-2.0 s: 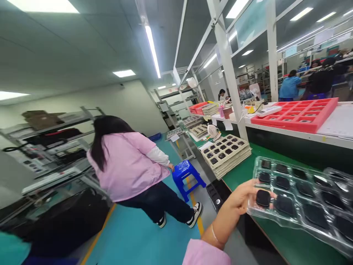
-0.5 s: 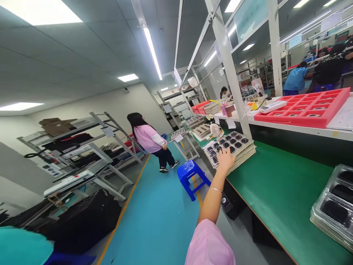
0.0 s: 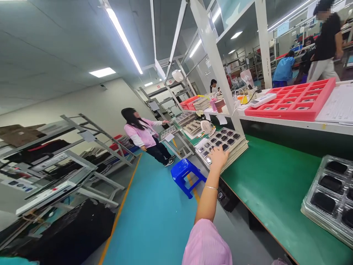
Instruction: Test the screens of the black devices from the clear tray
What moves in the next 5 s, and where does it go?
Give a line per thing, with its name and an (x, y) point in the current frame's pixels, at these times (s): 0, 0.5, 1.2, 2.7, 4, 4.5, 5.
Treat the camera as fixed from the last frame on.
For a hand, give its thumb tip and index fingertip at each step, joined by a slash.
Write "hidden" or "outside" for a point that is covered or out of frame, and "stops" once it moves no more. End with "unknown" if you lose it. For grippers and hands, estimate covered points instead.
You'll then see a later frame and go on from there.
black square watch device: (335, 167) (335, 167) (343, 171) outside outside stops
left hand: (229, 150)/(221, 145) (303, 164)/(306, 166) (352, 175)/(350, 172) outside outside stops

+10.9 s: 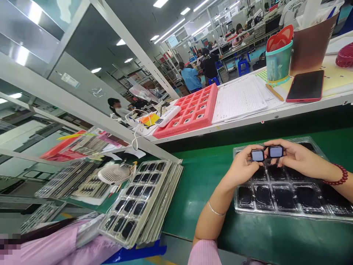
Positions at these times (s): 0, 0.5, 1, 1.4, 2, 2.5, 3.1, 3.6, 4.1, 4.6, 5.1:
black square watch device: (276, 152) (276, 154) (276, 152) (275, 153) (275, 155) (278, 156) (283, 156) (281, 152) stops
left hand: (260, 167)/(265, 150) (264, 164)/(264, 152) (264, 165)/(263, 149) (264, 164)/(264, 150) (266, 162)/(264, 153) (268, 157)/(265, 158) (263, 152)/(265, 150) (263, 157)/(263, 146) (264, 163)/(263, 148) (265, 162)/(263, 148) (265, 163)/(265, 147)
right hand: (275, 161)/(263, 146) (273, 160)/(263, 149) (273, 160)/(263, 150) (272, 160)/(262, 149) (272, 158)/(262, 150) (275, 154)/(264, 154) (276, 156)/(270, 157) (275, 157)/(268, 148) (274, 160)/(266, 147) (273, 161)/(265, 151) (275, 161)/(266, 151)

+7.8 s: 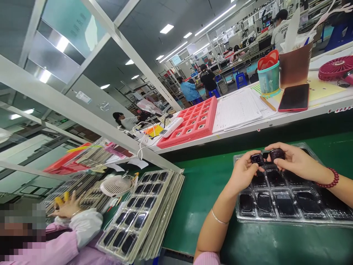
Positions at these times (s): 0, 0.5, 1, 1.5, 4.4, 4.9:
black square watch device: (277, 155) (275, 157) (275, 157) (275, 158) (307, 195) (281, 155)
right hand: (270, 163)/(264, 151) (270, 165)/(264, 155) (271, 165)/(263, 156) (271, 163)/(264, 157) (308, 185)/(277, 180) (275, 155)/(267, 152)

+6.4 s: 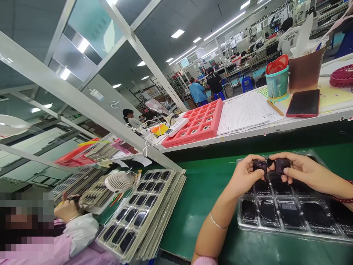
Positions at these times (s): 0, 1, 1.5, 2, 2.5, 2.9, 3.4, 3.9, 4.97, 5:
black square watch device: (260, 168) (264, 166) (264, 166) (264, 166) (262, 163) (262, 166) (246, 166) (259, 166) hidden hidden
black square watch device: (282, 166) (280, 164) (279, 165) (279, 165) (278, 162) (279, 165) (268, 158) (274, 164) hidden hidden
black square watch device: (273, 163) (273, 163) (273, 163) (273, 163) (273, 163) (273, 163) (273, 163) (273, 163) (263, 168) (263, 168)
left hand: (270, 174)/(264, 162) (266, 168)/(267, 154) (265, 168)/(266, 157) (266, 167)/(265, 157) (264, 164)/(264, 155) (271, 175)/(268, 159) (246, 160)/(248, 161) (258, 162)/(260, 161) (263, 167)/(267, 153) (264, 167)/(267, 154)
right hand: (278, 169)/(268, 159) (283, 165)/(272, 156) (281, 167)/(268, 157) (279, 169)/(268, 157) (278, 165)/(268, 153) (276, 171)/(265, 158) (262, 159)/(260, 161) (288, 159)/(291, 162) (287, 162)/(272, 154) (286, 162)/(271, 155)

